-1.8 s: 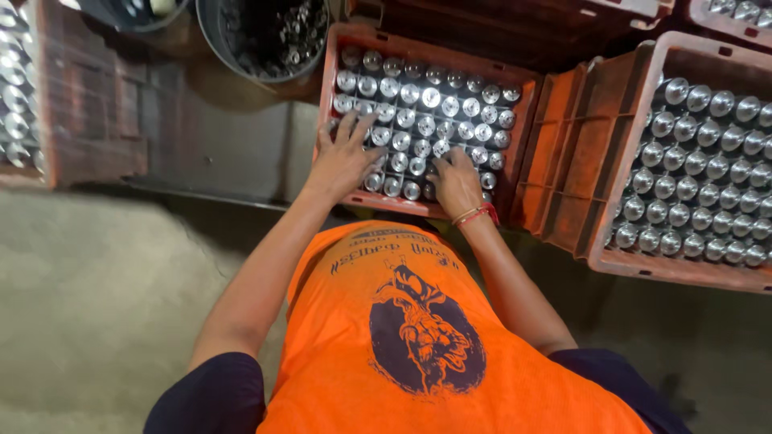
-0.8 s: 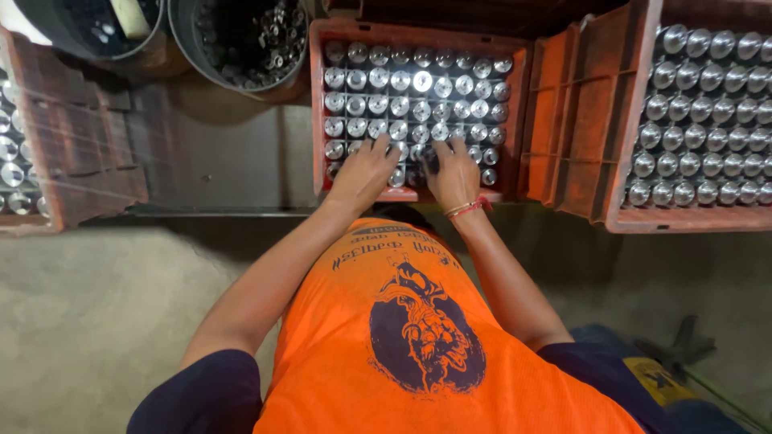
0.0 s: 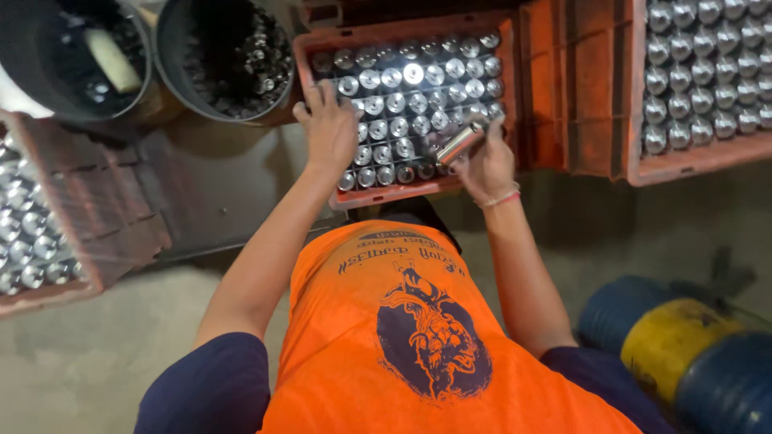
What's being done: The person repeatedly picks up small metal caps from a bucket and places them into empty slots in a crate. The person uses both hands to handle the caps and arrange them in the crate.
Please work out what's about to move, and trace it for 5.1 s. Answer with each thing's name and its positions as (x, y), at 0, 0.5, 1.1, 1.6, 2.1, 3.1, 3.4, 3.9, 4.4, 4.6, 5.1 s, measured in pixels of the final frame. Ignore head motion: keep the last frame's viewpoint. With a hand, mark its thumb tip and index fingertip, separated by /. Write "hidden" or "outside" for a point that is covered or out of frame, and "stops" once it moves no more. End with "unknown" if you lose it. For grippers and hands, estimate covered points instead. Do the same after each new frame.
shiny metal cylinder: (460, 143) (430, 165) hidden hidden hidden hidden hidden hidden hidden hidden hidden
shiny metal cylinder: hidden hidden (463, 150) (485, 157) (474, 155) hidden hidden hidden hidden hidden hidden
shiny metal cylinder: hidden hidden hidden hidden hidden (484, 168) (469, 151) hidden hidden hidden hidden
left hand: (357, 113)/(342, 109) (331, 91)/(338, 89) (356, 126)/(363, 107) (345, 101)/(327, 91) (331, 87)/(323, 84) (382, 135)/(376, 113) (400, 186)/(417, 180) (415, 173)/(418, 163) (416, 178)/(411, 163) (420, 186)/(408, 162) (394, 195)/(392, 179)
right hand: (468, 130)/(460, 125) (431, 160)/(434, 150) (452, 148)/(462, 136) (527, 128)/(494, 130) (465, 149)/(476, 140) (512, 137)/(489, 141) (465, 164)/(471, 145) (486, 148)/(489, 143) (488, 142)/(487, 143) (486, 144)/(486, 138) (482, 171)/(478, 159)

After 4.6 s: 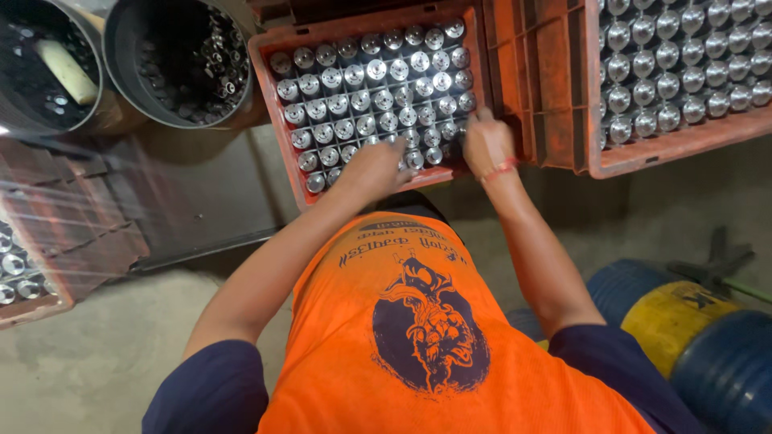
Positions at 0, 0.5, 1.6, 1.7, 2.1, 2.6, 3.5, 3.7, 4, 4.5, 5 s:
shiny metal cylinder: hidden (472, 163) (455, 149) hidden hidden hidden hidden hidden hidden hidden hidden
shiny metal cylinder: hidden hidden hidden hidden hidden hidden (477, 144) (443, 146) hidden hidden hidden
left hand: (404, 174)/(391, 150) (378, 185)/(376, 168) (390, 182)/(371, 164) (383, 172)/(366, 150) (353, 182)/(364, 166) (355, 156)/(355, 145) (325, 183)/(337, 170) (331, 176)/(342, 171) (328, 168)/(324, 152) (347, 179)/(341, 170) (326, 181)/(307, 163)
right hand: (471, 128)/(471, 122) (465, 156)/(461, 143) (455, 153)/(461, 141) (468, 154)/(474, 143) (468, 132)/(461, 144) (439, 155)/(453, 143) (481, 134)/(466, 133) (432, 153)/(445, 143) (431, 165)/(445, 151) (417, 163)/(430, 145) (464, 138)/(456, 138)

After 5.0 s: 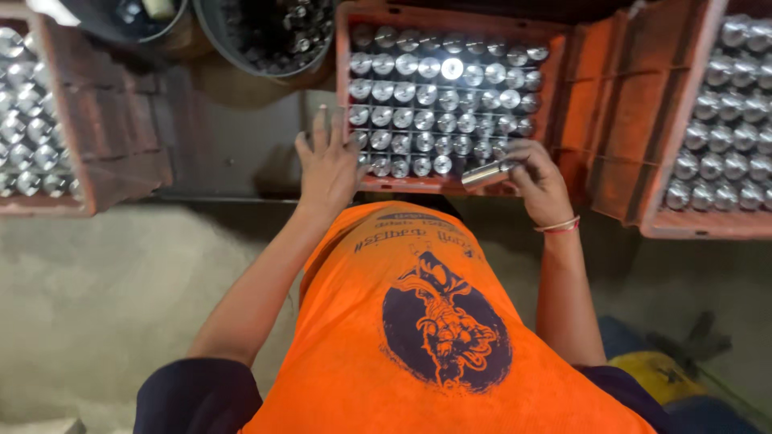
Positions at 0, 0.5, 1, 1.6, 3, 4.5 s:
shiny metal cylinder: (487, 175) (456, 168) hidden hidden hidden hidden
shiny metal cylinder: hidden hidden (514, 168) (543, 193) hidden hidden
handful of small metal caps: hidden hidden hidden hidden outside (350, 123)
left hand: (364, 165)/(351, 142) (349, 161)/(352, 147) (368, 169)/(354, 150) (330, 97)/(323, 86) outside (345, 89)/(353, 93)
right hand: (514, 163)/(505, 160) (445, 173)/(458, 165) (511, 174)/(522, 170) (569, 198)/(570, 183) (475, 183)/(484, 179) (368, 105)/(364, 87)

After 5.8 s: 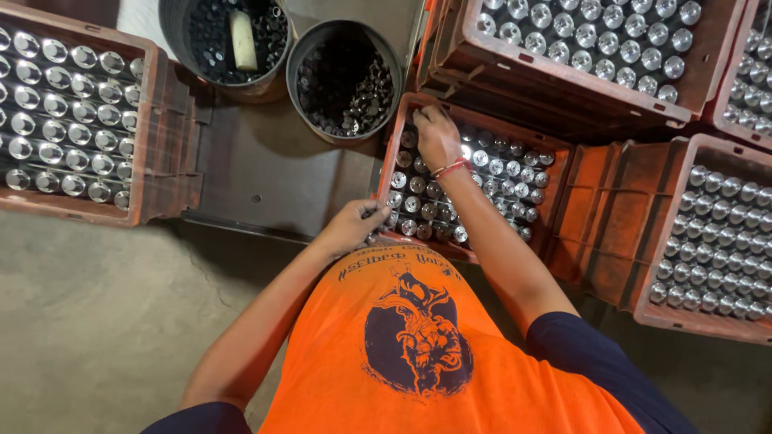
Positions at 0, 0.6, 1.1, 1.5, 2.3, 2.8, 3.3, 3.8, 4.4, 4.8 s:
handful of small metal caps: (372, 217) (381, 200) (394, 199) (377, 209) (400, 195) (384, 206) (402, 185) (401, 196) (395, 195) (389, 198)
left hand: (390, 210)/(389, 222) (394, 185)/(395, 202) (400, 172)/(405, 184) (381, 193)/(388, 193) (407, 181)/(408, 180) (389, 192)/(396, 189) (409, 171)/(410, 172) (405, 174)/(408, 179) (403, 166)/(405, 182) (408, 178)/(409, 189)
right hand: (416, 120)/(410, 112) (420, 134)/(411, 115) (408, 183)/(403, 175) (409, 139)/(406, 137) (413, 184)/(412, 181) (431, 129)/(427, 121) (416, 186)/(419, 169) (431, 143)/(431, 139) (432, 161)/(425, 142) (424, 167)/(418, 154)

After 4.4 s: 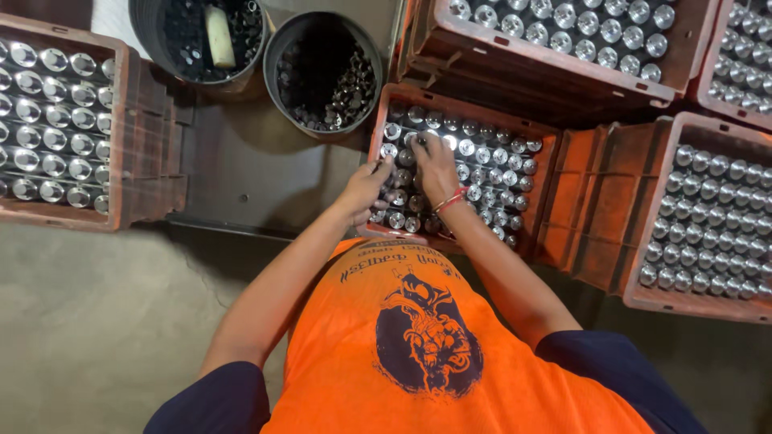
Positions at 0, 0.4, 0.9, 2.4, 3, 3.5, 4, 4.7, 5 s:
handful of small metal caps: (382, 188) (377, 192) (373, 203) (311, 201) (333, 159) (340, 177) (365, 188) (306, 193) (320, 186)
left hand: (389, 158)/(392, 174) (394, 170)/(397, 181) (386, 177)/(394, 199) (307, 178)/(315, 183) (332, 147)/(332, 147) (340, 179)/(345, 172) (377, 179)/(380, 180) (311, 186)/(301, 190) (327, 192)/(322, 185)
right hand: (419, 152)/(410, 133) (410, 159)/(404, 145) (395, 163)/(399, 154) (404, 153)/(406, 151) (420, 175)/(413, 152) (433, 202)/(438, 183) (387, 199)/(386, 174) (390, 169)/(394, 166) (396, 192)/(392, 182)

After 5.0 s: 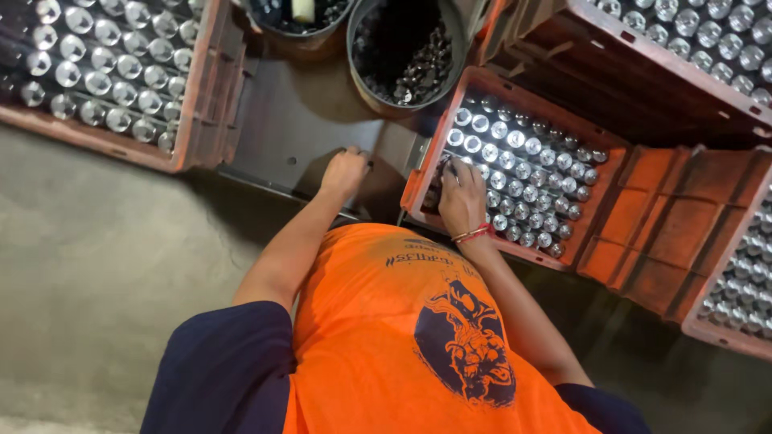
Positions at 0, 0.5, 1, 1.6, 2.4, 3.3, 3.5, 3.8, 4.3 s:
handful of small metal caps: (363, 162) (400, 166) (421, 191) (417, 208) (429, 210) (439, 185) (443, 189) (444, 201) (419, 204)
small metal cap: hidden hidden hidden hidden hidden hidden (462, 185) (471, 188) (476, 151)
left hand: (368, 169)/(364, 161) (409, 169)/(410, 157) (424, 175)/(435, 176) (425, 195)/(430, 199) (438, 203)/(438, 197) (445, 179)/(446, 168) (452, 182)/(450, 172) (451, 195)/(453, 185) (432, 191)/(439, 184)
right hand: (445, 180)/(443, 169) (453, 193)/(450, 186) (471, 167)/(472, 165) (462, 190)/(458, 165) (477, 170)/(478, 166) (467, 187)/(466, 172) (465, 193)/(463, 181) (466, 195)/(468, 181) (474, 155)/(476, 149)

